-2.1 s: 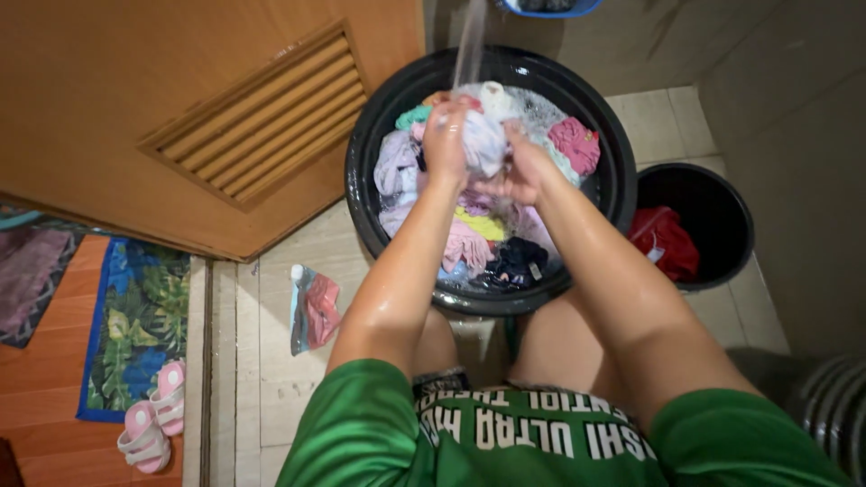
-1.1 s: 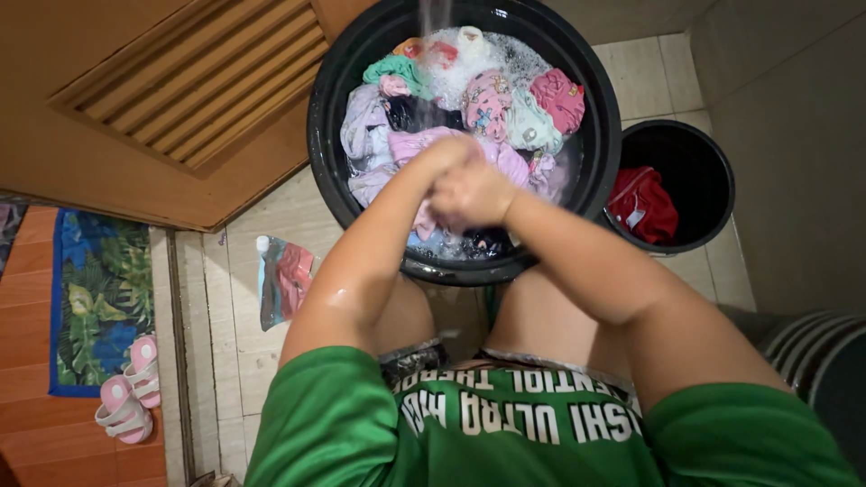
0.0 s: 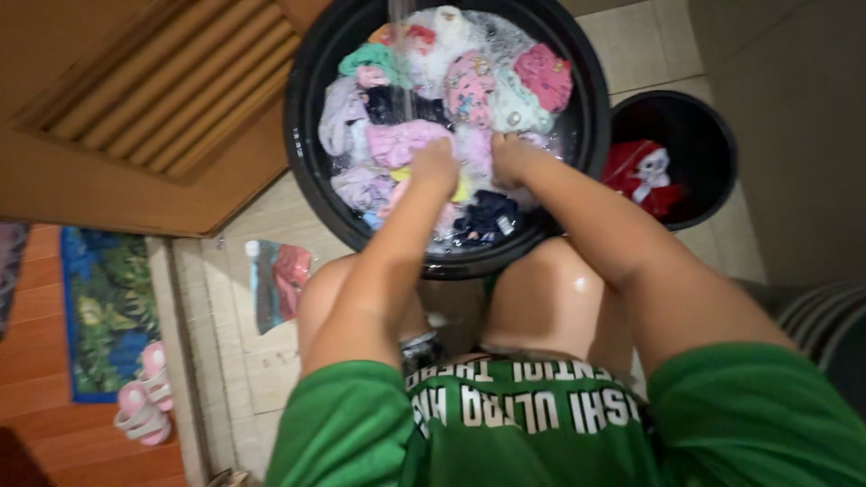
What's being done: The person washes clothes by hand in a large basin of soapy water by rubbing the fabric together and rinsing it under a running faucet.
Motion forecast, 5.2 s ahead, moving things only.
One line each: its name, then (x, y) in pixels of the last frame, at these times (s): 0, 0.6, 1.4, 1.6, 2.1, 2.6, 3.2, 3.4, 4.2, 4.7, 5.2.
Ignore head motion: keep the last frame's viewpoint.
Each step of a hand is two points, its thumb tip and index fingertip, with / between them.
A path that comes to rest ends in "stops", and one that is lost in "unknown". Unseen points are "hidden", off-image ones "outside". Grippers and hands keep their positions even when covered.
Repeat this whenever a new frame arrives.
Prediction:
plain lilac underwear: (474, 146) (478, 138) outside outside (423, 28) outside outside outside (518, 91) (451, 119) (493, 125)
left hand: (458, 166)/(450, 156) (472, 125)/(462, 92) outside outside outside outside outside outside (479, 78)/(465, 72) (460, 190)/(459, 167) (486, 121)/(485, 110)
right hand: (499, 175)/(497, 142) (496, 108)/(497, 94) outside outside outside outside outside outside (539, 64)/(552, 49) (468, 176)/(478, 154) (505, 93)/(491, 82)

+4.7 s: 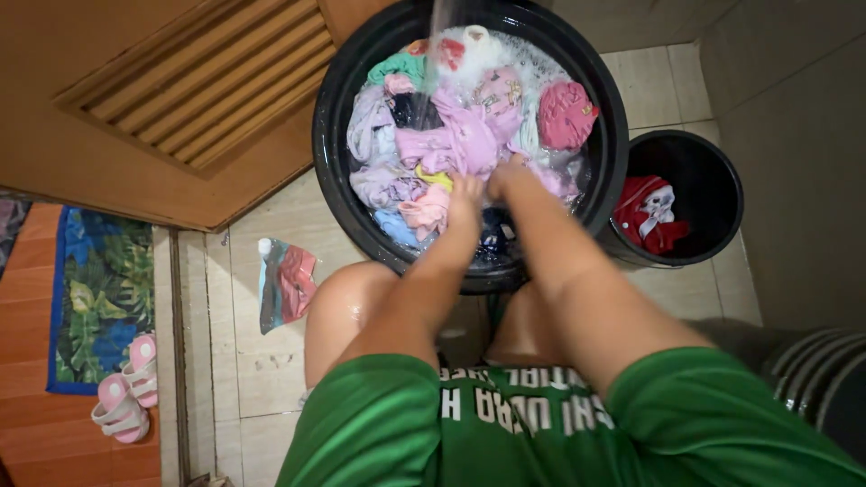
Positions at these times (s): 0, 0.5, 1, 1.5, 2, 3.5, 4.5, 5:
plain lilac underwear: (474, 142) (524, 147) (458, 151) (468, 88) (478, 84) (507, 208) (513, 181) (471, 103)
dark navy garment: (495, 237) (495, 237) (495, 237) (495, 237) (495, 237) (444, 89) (391, 106) (391, 106)
lilac patterned garment: (424, 147) (424, 147) (424, 147) (462, 72) hidden (472, 68) stops
pale pink garment: (426, 211) (426, 211) (443, 214) (445, 164) hidden hidden hidden hidden
left hand: (476, 210)/(476, 189) (511, 145)/(510, 135) (440, 214)/(430, 161) (456, 117)/(440, 84) (466, 137)/(457, 121) (436, 111)/(446, 69) (523, 177)/(502, 126) (461, 131)/(455, 94)
right hand: (485, 198)/(495, 177) (532, 120)/(519, 109) (455, 222)/(483, 148) (470, 124)/(494, 89) (532, 78)/(526, 79) (458, 113)/(449, 65) (510, 160)/(500, 143) (466, 117)/(471, 117)

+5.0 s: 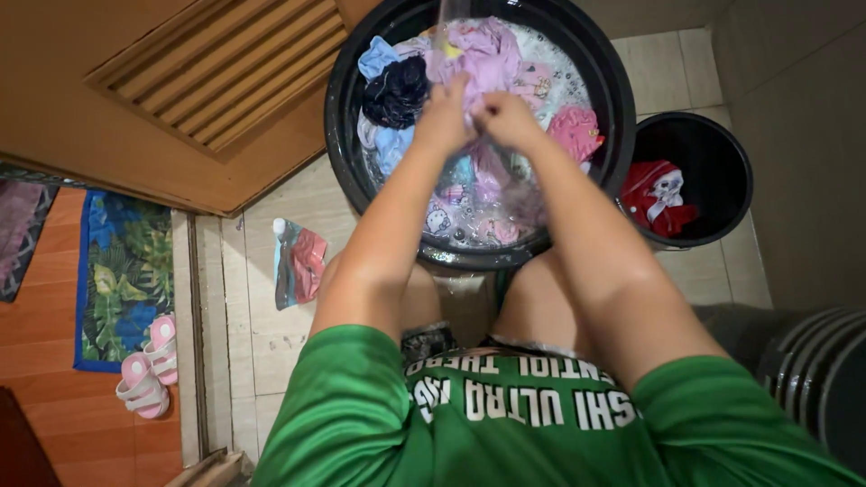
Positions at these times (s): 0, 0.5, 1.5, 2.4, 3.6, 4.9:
plain lilac underwear: (480, 88) (470, 108) (470, 168) (470, 165) (510, 98) (524, 86)
left hand: (469, 118)/(463, 80) (468, 38)/(443, 37) (482, 125)/(476, 113) (434, 207)/(434, 210) (446, 68)/(440, 69) (451, 33)/(448, 29)
right hand: (474, 104)/(479, 104) (421, 223)/(438, 188) (499, 127)/(501, 120) (476, 206)/(484, 194) (583, 50)/(590, 36) (566, 72)/(557, 52)

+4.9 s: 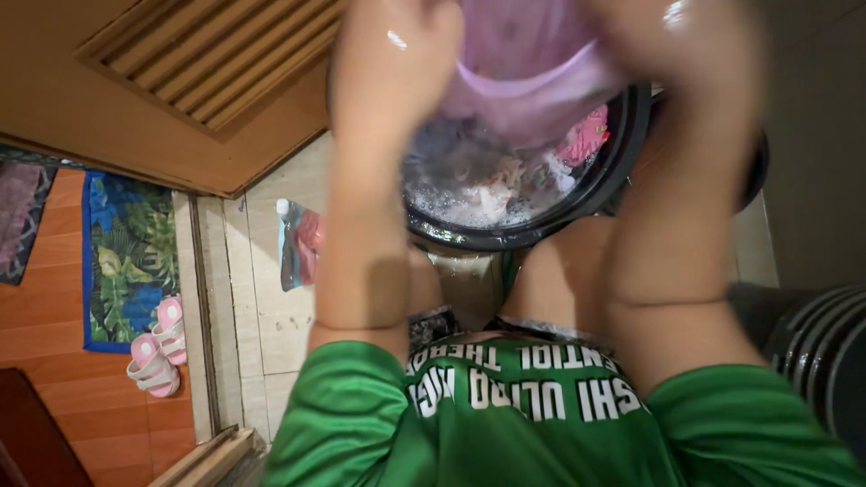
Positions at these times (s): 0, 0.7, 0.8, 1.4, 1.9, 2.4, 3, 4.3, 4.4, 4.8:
plain lilac underwear: (525, 68) (477, 177) (485, 162) (472, 64) (465, 90) (468, 113) (435, 181) (685, 195) stops
white underwear with pink print: (498, 179) (498, 179) (498, 179) (498, 179) hidden hidden hidden (521, 173) (505, 175) (443, 185)
left hand: (449, 13)/(446, 8) (479, 133)/(476, 130) (488, 88)/(490, 77) (466, 58)/(472, 14) (423, 67)/(456, 46) (438, 75)/(455, 63) (466, 145)/(462, 149) (506, 182)/(496, 164) (462, 185)/(451, 171) (433, 153)/(427, 148)
right hand: (571, 51)/(561, 29) (487, 163)/(482, 157) (484, 138)/(473, 124) (542, 66)/(538, 63) (515, 59)/(476, 58) (514, 66)/(484, 59) (424, 211)/(414, 202) (531, 176)/(527, 169) (507, 191)/(507, 185) (447, 195)/(446, 189)

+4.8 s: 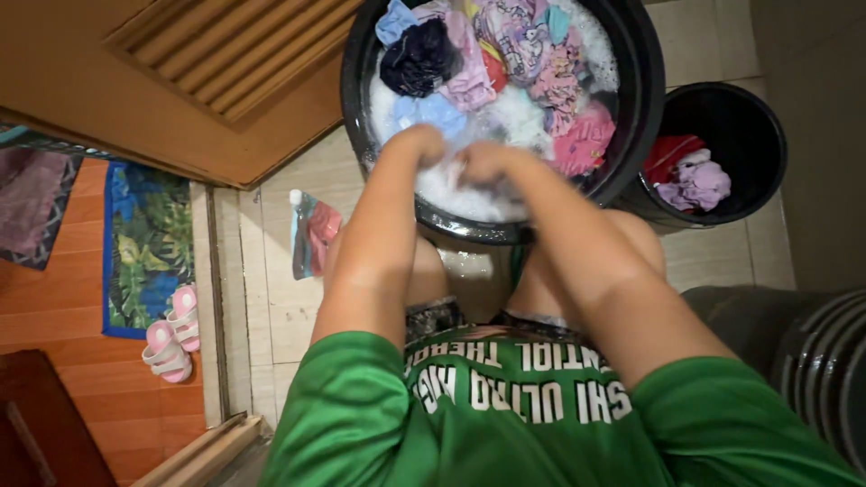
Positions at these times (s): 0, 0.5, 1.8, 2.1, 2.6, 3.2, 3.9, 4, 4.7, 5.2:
white underwear with pink print: (457, 173) (515, 99) (474, 82) (494, 122) (510, 113) outside (501, 103) (509, 124) (477, 137) (502, 146)
left hand: (446, 144)/(439, 139) (452, 61)/(463, 53) (437, 37)/(452, 30) (490, 79)/(506, 90) (528, 79)/(531, 78) outside (506, 64)/(519, 72) (513, 65)/(525, 78) (468, 109)/(465, 127) (491, 92)/(508, 97)
right hand: (458, 187)/(458, 180) (566, 81)/(568, 76) (501, 110)/(510, 100) (461, 100)/(472, 108) (551, 22)/(557, 11) outside (514, 48)/(518, 57) (529, 56)/(533, 65) (486, 111)/(488, 113) (489, 70)/(487, 69)

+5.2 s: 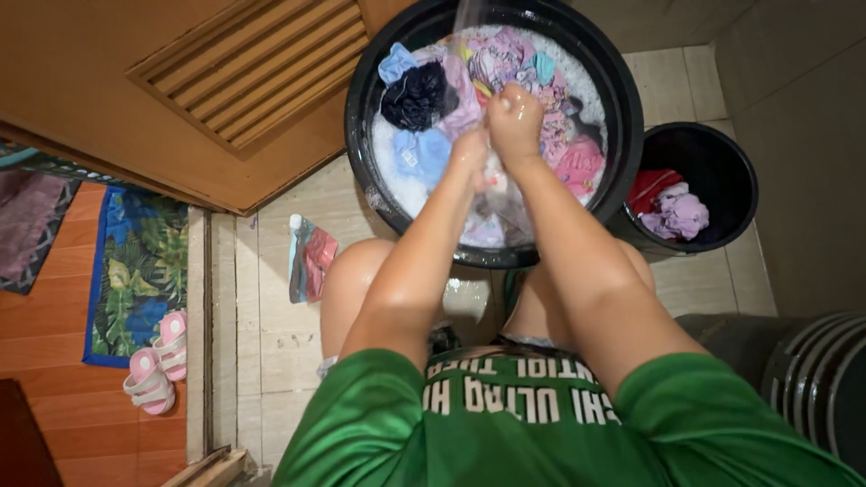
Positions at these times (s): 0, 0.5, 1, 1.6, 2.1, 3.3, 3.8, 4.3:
white underwear with pink print: (492, 173) (492, 146) (479, 168) (506, 119) (496, 128) (643, 185) hidden hidden
lavender cartoon-print garment: (484, 230) (484, 230) (484, 230) (484, 230) (484, 230) hidden (463, 184) (506, 139)
left hand: (481, 123)/(497, 128) (439, 131)/(428, 121) (478, 186)/(476, 155) (523, 120)/(520, 97) (500, 103)/(509, 99) (612, 175)/(609, 169) (440, 205)/(429, 184) (481, 156)/(480, 140)
right hand: (480, 105)/(478, 104) (530, 114)/(538, 114) (482, 164)/(489, 159) (477, 164)/(470, 137) (459, 154)/(464, 157) (661, 152)/(649, 152) (476, 215)/(482, 203) (506, 116)/(506, 107)

